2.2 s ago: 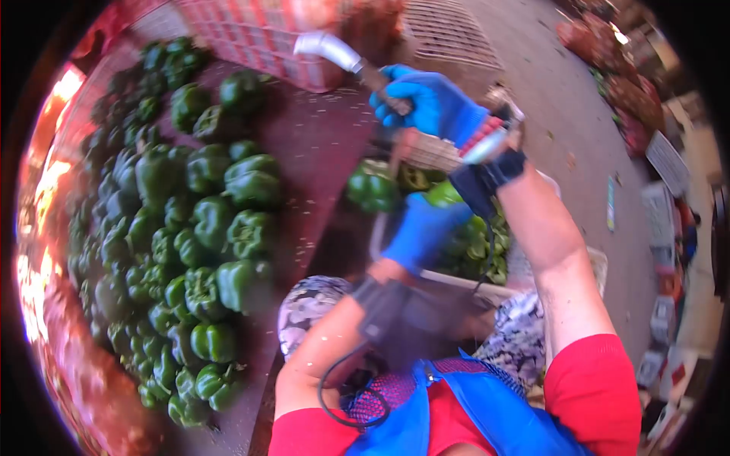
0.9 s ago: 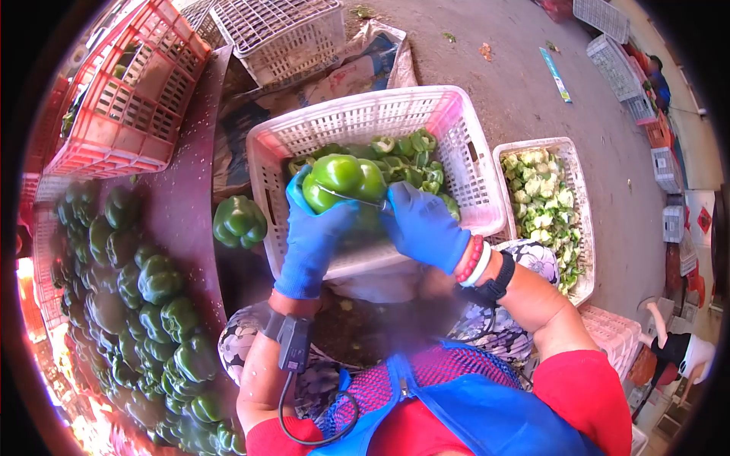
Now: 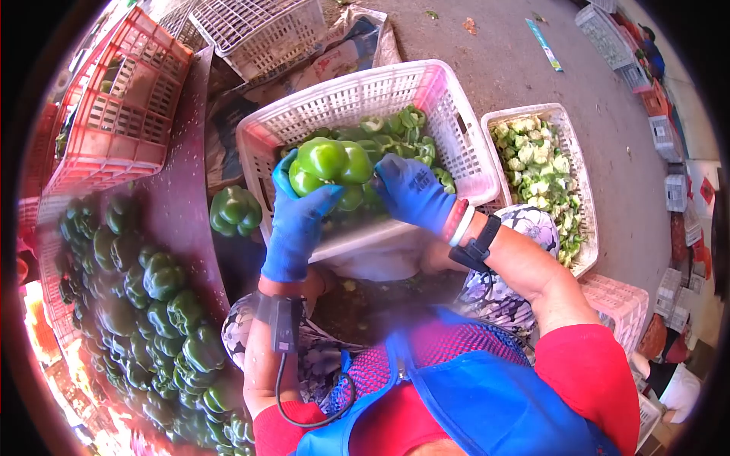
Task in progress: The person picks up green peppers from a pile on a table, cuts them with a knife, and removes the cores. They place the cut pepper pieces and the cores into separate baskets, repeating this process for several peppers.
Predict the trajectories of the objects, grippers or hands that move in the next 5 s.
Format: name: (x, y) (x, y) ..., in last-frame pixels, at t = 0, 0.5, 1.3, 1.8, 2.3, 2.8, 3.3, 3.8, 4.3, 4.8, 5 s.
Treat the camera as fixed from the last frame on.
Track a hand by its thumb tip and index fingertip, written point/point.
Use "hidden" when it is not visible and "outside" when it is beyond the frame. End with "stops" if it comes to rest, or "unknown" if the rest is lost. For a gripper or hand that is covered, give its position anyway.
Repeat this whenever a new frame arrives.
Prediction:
curved knife: (367, 182) (399, 140) (369, 160) (384, 126) (358, 172) (372, 173) (367, 173) (350, 169) (365, 143) (370, 147) (365, 131)
large green bell pepper: (331, 171) (279, 163) (353, 213) (331, 168) (348, 206) (350, 234) (352, 227) (421, 143) stops
left hand: (337, 186)/(303, 150) (268, 176)/(253, 152) (323, 222)/(337, 180) (285, 179)/(291, 138) (343, 210)/(323, 180) (345, 224)/(343, 203) (273, 157)/(277, 143) (311, 151)/(359, 161) (332, 172)/(342, 173) (314, 173)/(350, 168) (296, 154)/(336, 168)
right hand: (381, 185)/(382, 170) (384, 180)/(382, 154) (364, 208)/(333, 174) (376, 143)/(357, 147) (358, 220)/(352, 176) (367, 209)/(340, 194) (368, 209)/(340, 193) (345, 189)/(338, 157) (347, 168)/(335, 168) (356, 185)/(340, 190) (355, 162)/(354, 161)

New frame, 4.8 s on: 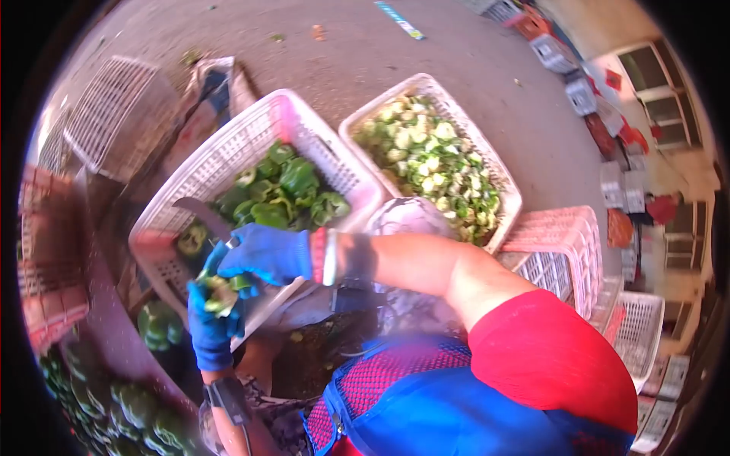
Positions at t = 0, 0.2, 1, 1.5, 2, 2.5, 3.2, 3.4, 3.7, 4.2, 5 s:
curved knife: (221, 230) (216, 212) (216, 225) (210, 263) (224, 220) (260, 198) (228, 247) (225, 239) (214, 274) (218, 257) hidden
green bell pepper: (161, 325) (161, 325) (161, 325) (161, 325) (161, 325) (161, 325) (163, 322) (167, 328) (192, 304) (190, 269) (216, 298)
left hand: (188, 279)/(222, 251) (170, 265)/(207, 261) (217, 268)/(223, 251) (246, 310)/(242, 267) (223, 291)/(227, 297) (225, 210)/(217, 198) (164, 332)/(147, 301) (168, 332)/(146, 311) (197, 313)/(188, 281) (198, 276)/(187, 254) (222, 328)/(203, 278)
right hand: (223, 276)/(216, 283) (218, 248)/(222, 244) (220, 266)/(228, 272) (224, 300)/(216, 291) (228, 228)/(215, 217) (254, 206)/(257, 217) (220, 257)/(228, 261) (213, 261)/(222, 264) (226, 286)/(196, 254) (239, 260)/(209, 209) (231, 296)/(206, 275)

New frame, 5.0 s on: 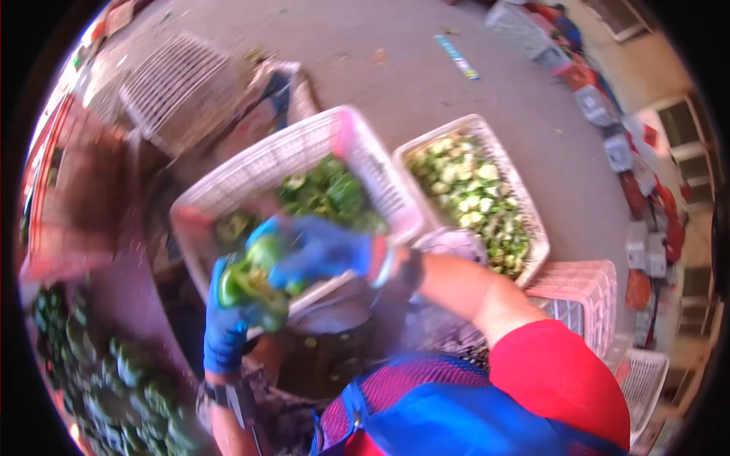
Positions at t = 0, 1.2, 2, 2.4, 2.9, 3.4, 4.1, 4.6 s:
curved knife: hidden (277, 246) (274, 225) (277, 220) (296, 196) (289, 221) (251, 238) (250, 259)
green bell pepper: (258, 279) (271, 270) (257, 272) (260, 262) (268, 246) hidden hidden hidden
green bell pepper: (162, 394) (162, 394) (162, 394) (162, 394) (162, 394) (162, 394) (131, 373) (228, 261)
left hand: (260, 306)/(249, 258) (267, 272)/(246, 254) (240, 271)/(240, 250) (211, 232)/(209, 232) (155, 309)/(166, 283) outside (139, 386)/(126, 376) (234, 281)/(219, 259)
right hand: (280, 277)/(256, 254) (278, 279)/(248, 237) (261, 260)/(240, 241) (259, 250)/(241, 228) (284, 214)/(290, 211) (277, 225)/(281, 237) (246, 258)/(248, 267) (258, 270)/(234, 233)

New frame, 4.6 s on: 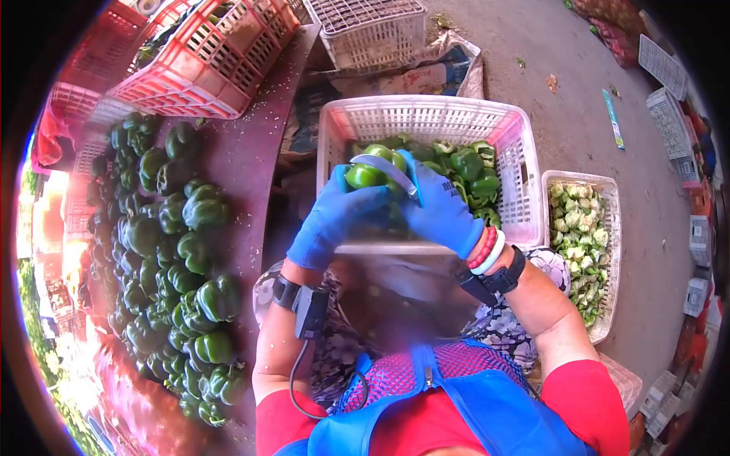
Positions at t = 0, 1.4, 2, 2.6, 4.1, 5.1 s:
curved knife: (404, 182) (470, 141) (422, 177) (437, 174) (498, 131) (582, 299)
green bell pepper: (376, 173) (347, 159) (405, 200) (400, 192) hidden hidden
large white plastic basket: (428, 177) (428, 177) (428, 177) (428, 177) (411, 170) (411, 173)
left hand: (383, 191)/(371, 167) (320, 167)/(351, 134) (406, 207)/(388, 190) (378, 183)/(385, 173) (326, 253)/(323, 247) (221, 331)/(223, 324)
right hand: (404, 196)/(402, 153) (450, 152)/(444, 142) (410, 205)/(417, 182) (416, 176)/(397, 185) (497, 133)/(504, 138) (571, 297)/(563, 304)

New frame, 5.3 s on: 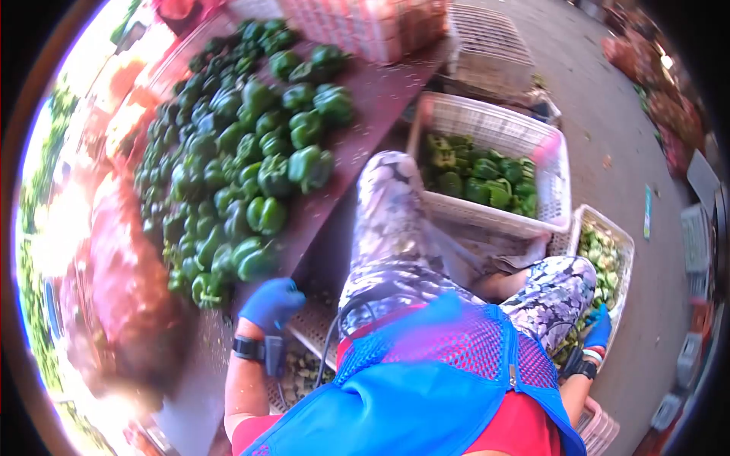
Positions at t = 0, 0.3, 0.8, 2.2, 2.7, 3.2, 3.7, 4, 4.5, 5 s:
curved knife: (610, 286) (638, 223) (510, 154) (488, 131) (492, 157) (526, 132) (543, 132) (516, 138) (512, 161) (514, 131)
green bell pepper: (310, 168) (310, 168) (318, 151) (473, 127) (457, 100) (488, 144) (521, 127) (487, 146) (502, 132) hidden
left hand: (298, 300)/(294, 302) (297, 232)/(277, 217) (335, 134)/(294, 135) (486, 127)/(478, 120) (470, 101)/(472, 95) (483, 134)/(490, 122) (475, 127)/(466, 119) (489, 139)/(479, 125) (472, 98)/(476, 103) (497, 117)/(498, 124)
right hand: (603, 304)/(597, 311) (645, 228)/(640, 226) (499, 148)/(490, 151) (498, 142)/(503, 109) (493, 167)/(501, 145) (515, 135)/(501, 133) (533, 124)/(519, 125) (495, 138)/(496, 135) (524, 125)/(506, 125) (498, 133)/(498, 127)

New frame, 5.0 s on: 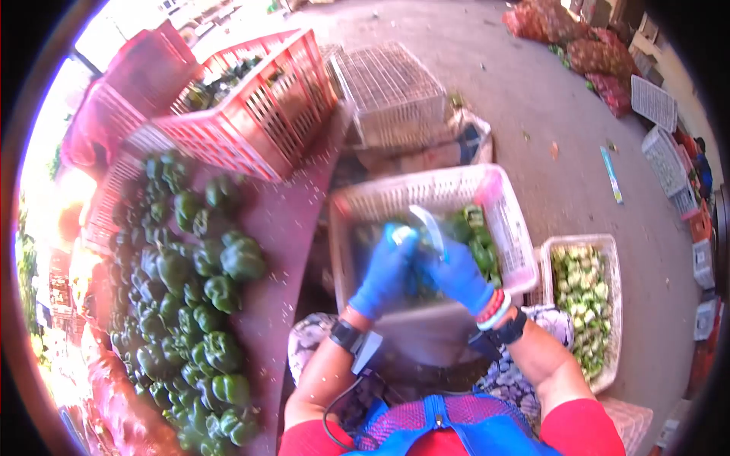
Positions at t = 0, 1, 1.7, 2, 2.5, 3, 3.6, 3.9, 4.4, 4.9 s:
curved knife: (436, 237) (449, 244) (427, 242) (430, 244) (399, 253) (413, 274) (436, 236) (458, 217) (422, 240) (449, 236)
green bell pepper: (243, 259) (243, 259) (244, 247) (246, 238) (377, 242) (345, 211) (397, 253) (360, 235) (395, 231) (420, 259)
left hand: (409, 232)/(414, 234) (280, 430)/(260, 425) (261, 255)/(224, 245) (264, 238)/(235, 235) (385, 254)/(352, 232) (356, 228)/(332, 207) (385, 260)/(386, 228) (334, 227)/(365, 209) (393, 232)/(376, 199) (418, 259)/(406, 237)
right hand: (415, 254)/(414, 238) (440, 233)/(430, 234) (432, 239)/(411, 234) (417, 251)/(406, 256) (403, 264)/(410, 224) (411, 284)/(420, 252) (423, 260)/(407, 239) (454, 230)/(429, 224) (411, 241)/(404, 239) (427, 262)/(426, 226)

